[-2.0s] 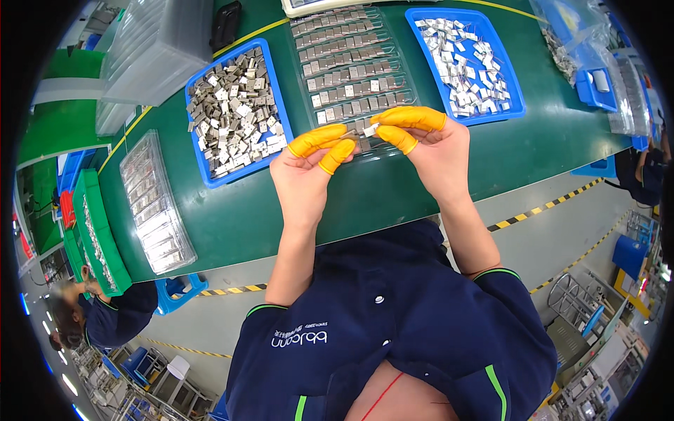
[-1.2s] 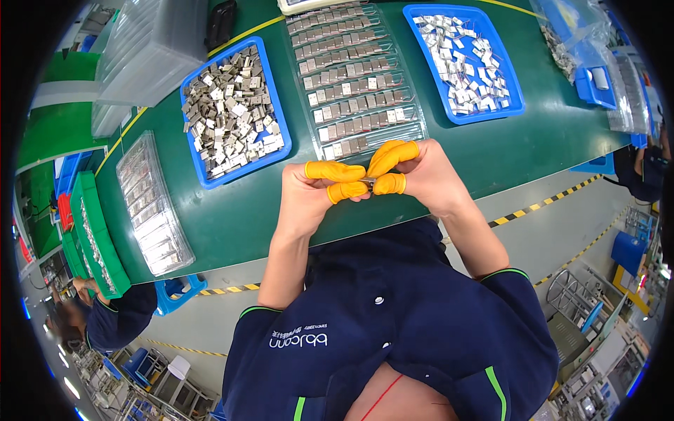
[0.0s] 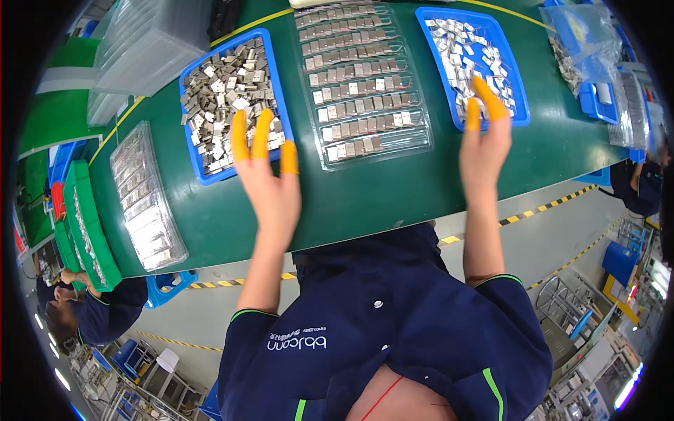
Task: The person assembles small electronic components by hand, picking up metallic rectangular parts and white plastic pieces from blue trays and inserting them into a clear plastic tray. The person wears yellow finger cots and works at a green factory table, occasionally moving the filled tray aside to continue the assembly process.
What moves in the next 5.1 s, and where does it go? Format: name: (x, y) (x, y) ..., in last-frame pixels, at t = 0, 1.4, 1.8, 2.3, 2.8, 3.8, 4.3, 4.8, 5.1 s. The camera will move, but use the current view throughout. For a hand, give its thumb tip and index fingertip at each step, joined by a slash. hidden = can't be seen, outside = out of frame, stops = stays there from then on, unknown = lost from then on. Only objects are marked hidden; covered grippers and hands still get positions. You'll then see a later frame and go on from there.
rectangular metal shell: hidden (337, 129) (363, 136) (365, 142) (376, 165) (378, 146) hidden hidden hidden
small white wired piece: hidden (410, 113) (385, 133) (378, 141) (382, 165) hidden hidden hidden hidden
left hand: (287, 144)/(270, 114) (326, 139)/(323, 120) (353, 144)/(350, 124) (351, 149)/(350, 129) (363, 167)/(366, 150) (262, 146)/(260, 133) (266, 124)/(255, 112) (262, 114)/(251, 107) (250, 113)/(239, 110)
right hand: (468, 105)/(476, 87) (424, 114)/(421, 94) (390, 135)/(388, 120) (388, 147)/(386, 128) (380, 166)/(375, 152) (398, 153)/(396, 142) (474, 101)/(481, 89) (479, 93)/(482, 82) (491, 89)/(496, 77)

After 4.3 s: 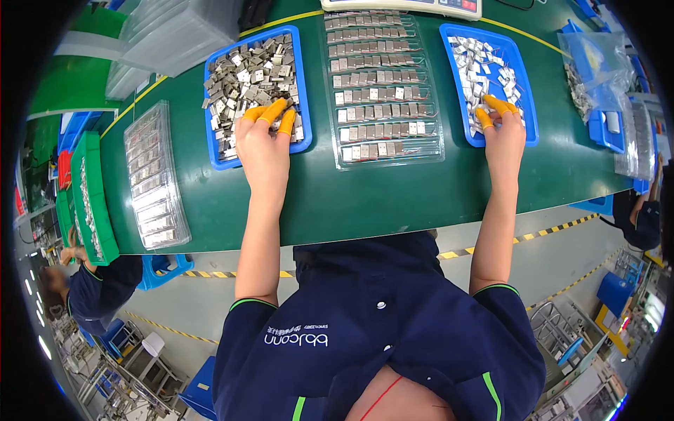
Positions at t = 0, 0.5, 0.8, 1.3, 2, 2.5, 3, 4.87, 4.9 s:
rectangular metal shell: hidden hidden hidden (366, 147) (390, 190) (397, 202) (406, 147) hidden hidden
small white wired piece: hidden hidden (504, 101) (389, 141) (394, 191) hidden hidden hidden hidden
left hand: (286, 119)/(277, 106) (284, 108)/(273, 101) (273, 106)/(262, 102) (356, 152)/(357, 134) (376, 188)/(384, 175) (387, 197)/(391, 184) (272, 153)/(279, 139) (329, 164)/(319, 152) (333, 166)/(322, 153)
right hand: (486, 118)/(494, 107) (490, 111)/(495, 101) (503, 108)/(508, 97) (402, 150)/(406, 132) (395, 192)/(391, 174) (397, 201)/(394, 189) (423, 158)/(419, 148) (412, 168)/(411, 138) (403, 179)/(401, 146)

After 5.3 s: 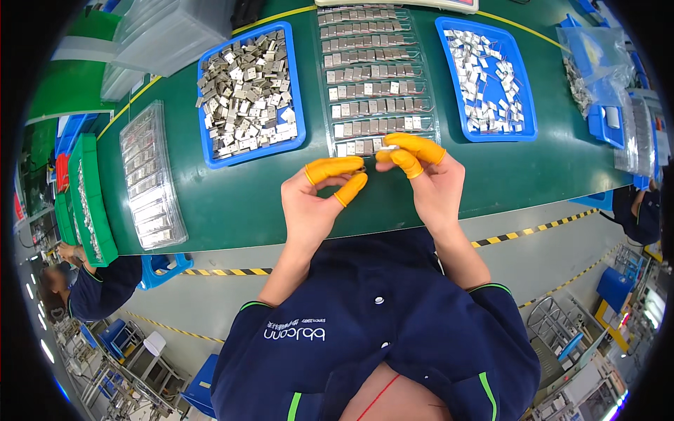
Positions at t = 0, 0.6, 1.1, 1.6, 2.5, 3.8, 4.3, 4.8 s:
rectangular metal shell: (362, 168) (363, 167) (370, 214) (380, 180) (408, 143) hidden hidden hidden
small white wired piece: (389, 148) (371, 162) (377, 218) hidden hidden hidden hidden hidden
rectangular metal shell: hidden hidden hidden hidden hidden hidden (274, 101) (299, 115)
left hand: (359, 181)/(354, 159) (358, 181)/(354, 163) (355, 216)/(360, 202) (372, 190)/(371, 172) (336, 170)/(335, 154) (271, 111)/(256, 102) (270, 109)/(261, 96) (291, 124)/(285, 105)
right hand: (397, 152)/(389, 142) (380, 172)/(380, 159) (379, 229)/(374, 207) (387, 186)/(390, 171) (425, 161)/(420, 145) (484, 112)/(490, 110) (494, 100)/(499, 98) (482, 99)/(490, 93)

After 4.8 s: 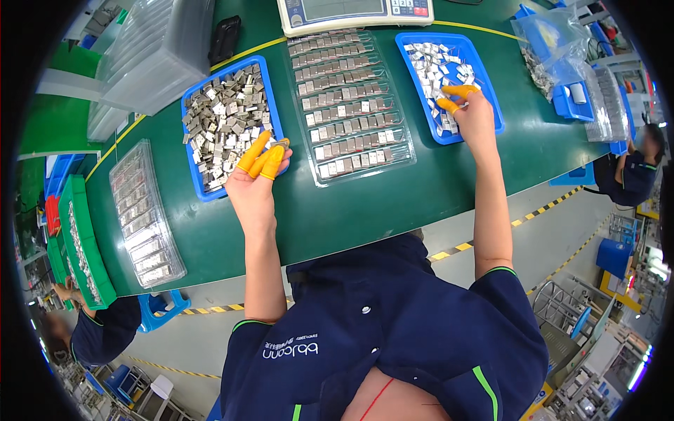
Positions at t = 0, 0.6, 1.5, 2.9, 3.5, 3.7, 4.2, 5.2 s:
rectangular metal shell: (281, 143) (355, 159) (379, 195) (413, 200) (393, 156) (399, 154) (392, 153) hidden
small white wired piece: (442, 96) (373, 159) (383, 195) hidden hidden hidden hidden hidden
left hand: (275, 152)/(268, 135) (347, 172)/(342, 155) (371, 201)/(370, 186) (396, 201)/(405, 189) (380, 153)/(376, 140) (370, 153)/(365, 137) (369, 171)/(372, 156) (399, 164)/(384, 133)
right hand: (448, 104)/(456, 97) (383, 163)/(380, 146) (383, 205)/(381, 188) (420, 201)/(413, 190) (408, 164)/(408, 151) (419, 163)/(416, 153) (415, 161)/(407, 150) (415, 134)/(406, 125)

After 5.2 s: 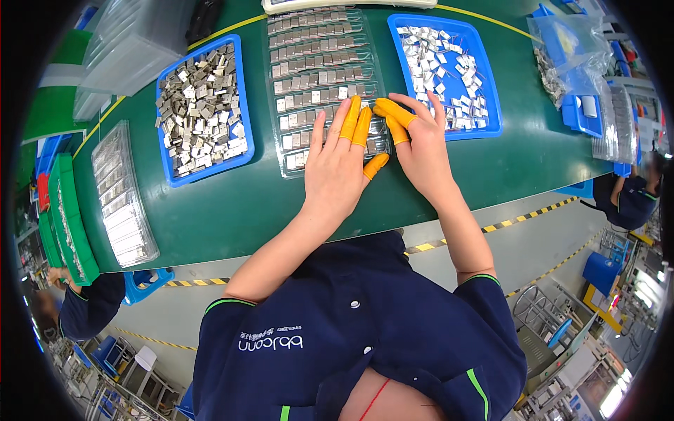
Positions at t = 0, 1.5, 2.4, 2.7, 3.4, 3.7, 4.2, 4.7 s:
clear tray of assembled parts: (324, 86) (324, 86) (324, 86) (323, 82) (329, 110) (328, 133) stops
left hand: (377, 158)/(363, 122) (368, 104)/(348, 64) (368, 86)/(351, 48) (346, 66)/(317, 31) (327, 101)/(282, 70) (338, 128)/(303, 83) (366, 108)/(349, 66) (284, 140)/(264, 99)
right hand: (398, 126)/(389, 115) (384, 88)/(372, 61) (376, 62)/(371, 44) (376, 59)/(374, 45) (394, 83)/(391, 50) (390, 93)/(392, 87) (385, 88)/(383, 70) (416, 67)/(402, 43)

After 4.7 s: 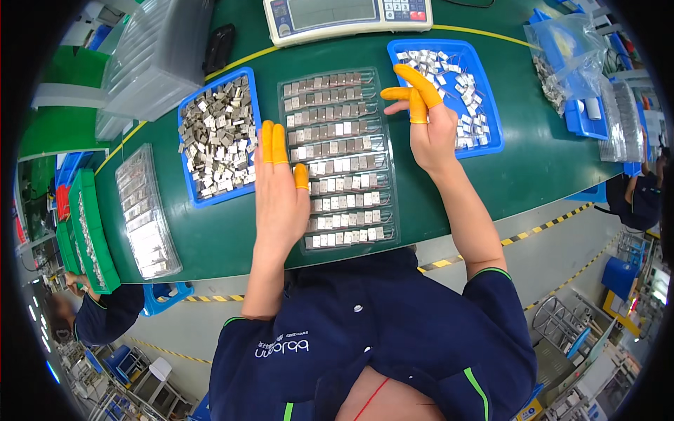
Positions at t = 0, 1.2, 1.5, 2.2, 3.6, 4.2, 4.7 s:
clear tray of assembled parts: (338, 157) (337, 158) (340, 158) (330, 135) (322, 141) stops
left hand: (299, 167)/(279, 130) (322, 222)/(295, 187) (334, 246)/(282, 202) (324, 227)/(281, 188) (245, 203)/(235, 197) (243, 199)/(232, 196) (239, 208)/(188, 204)
right hand: (414, 94)/(400, 71) (407, 150)/(404, 131) (408, 169)/(409, 148) (392, 170)/(404, 146) (155, 63)/(159, 57) (158, 56)/(161, 50) unknown

